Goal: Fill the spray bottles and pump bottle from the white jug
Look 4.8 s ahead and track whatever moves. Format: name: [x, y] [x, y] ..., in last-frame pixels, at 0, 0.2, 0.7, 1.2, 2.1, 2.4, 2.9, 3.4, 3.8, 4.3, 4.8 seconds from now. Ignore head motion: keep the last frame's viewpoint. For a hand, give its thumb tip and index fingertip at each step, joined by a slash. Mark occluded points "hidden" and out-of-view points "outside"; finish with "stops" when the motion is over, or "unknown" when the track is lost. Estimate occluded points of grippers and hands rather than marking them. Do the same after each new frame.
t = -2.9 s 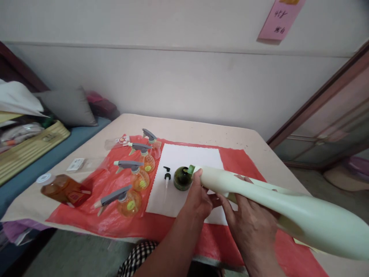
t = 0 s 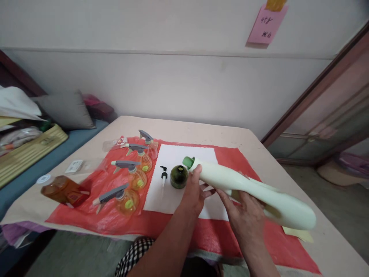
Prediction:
white detergent jug: [249, 194] [243, 182] [229, 166] [224, 162] stops
green pump bottle body: [179, 177] [179, 177] [179, 177] [179, 177] [179, 177] [179, 177] [182, 177] [192, 178] stops
black pump head: [164, 174] [164, 174] [164, 174] [165, 171] [169, 155] [183, 161] [176, 163] [176, 159] [178, 159] [181, 161] [179, 158]
left hand: [199, 165]/[203, 166] [203, 164]/[206, 163] [168, 161]/[165, 160] [167, 176]/[167, 171] [176, 159]/[159, 147] [179, 168]/[180, 161] [182, 167]/[180, 166] [180, 158]/[180, 157] [181, 158]/[184, 158] [183, 161]/[185, 158] [179, 159]/[181, 158]
right hand: [221, 191]/[230, 180] [239, 183]/[244, 180] [238, 173]/[239, 171] [228, 171]/[233, 169] [216, 176]/[222, 175] [205, 179]/[209, 175] [189, 187]/[191, 172] [203, 186]/[201, 170] [208, 189]/[204, 173] [211, 187]/[204, 175] [208, 185]/[200, 174]

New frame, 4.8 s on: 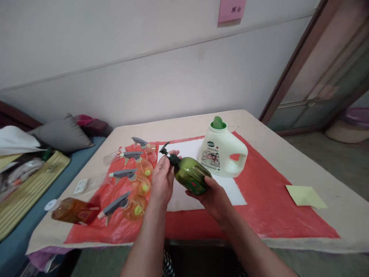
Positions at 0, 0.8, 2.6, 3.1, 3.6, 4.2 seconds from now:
green pump bottle body: [192, 175] [193, 180] hidden hidden [216, 208] [215, 207]
black pump head: [170, 156] [171, 160] [193, 178] [194, 177] [202, 175] [201, 178]
left hand: [169, 157]/[173, 156] [173, 160]/[177, 158] [194, 179]/[210, 184] [200, 178]/[209, 182] [212, 178]/[216, 179] [211, 183]/[216, 177]
right hand: [203, 176]/[196, 167] [203, 169]/[186, 179] unknown

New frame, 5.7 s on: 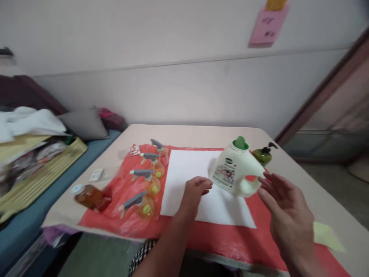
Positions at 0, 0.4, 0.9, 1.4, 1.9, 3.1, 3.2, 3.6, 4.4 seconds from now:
yellow spray bottle body: [146, 206] [146, 206] [146, 206] [190, 203] [197, 206] [203, 192] [209, 188] [205, 184] [202, 182]
grey trigger spray head: [133, 202] [133, 202] [147, 197] [165, 191] [180, 182] [131, 168] [127, 166] [182, 175] [186, 179]
left hand: [210, 181]/[211, 183] [191, 174]/[192, 174] [145, 196]/[144, 186] [174, 196]/[172, 194] [192, 187]/[195, 180] [136, 165]/[147, 163] [134, 164]/[144, 163] [179, 173]/[178, 178] [188, 171]/[185, 165]
right hand: [257, 188]/[270, 175] [204, 188]/[209, 183] [194, 196]/[197, 190] [213, 191]/[197, 186] [210, 193]/[193, 206] [215, 201]/[212, 188] [220, 197]/[217, 185] [220, 196]/[216, 185] [211, 193]/[212, 187]

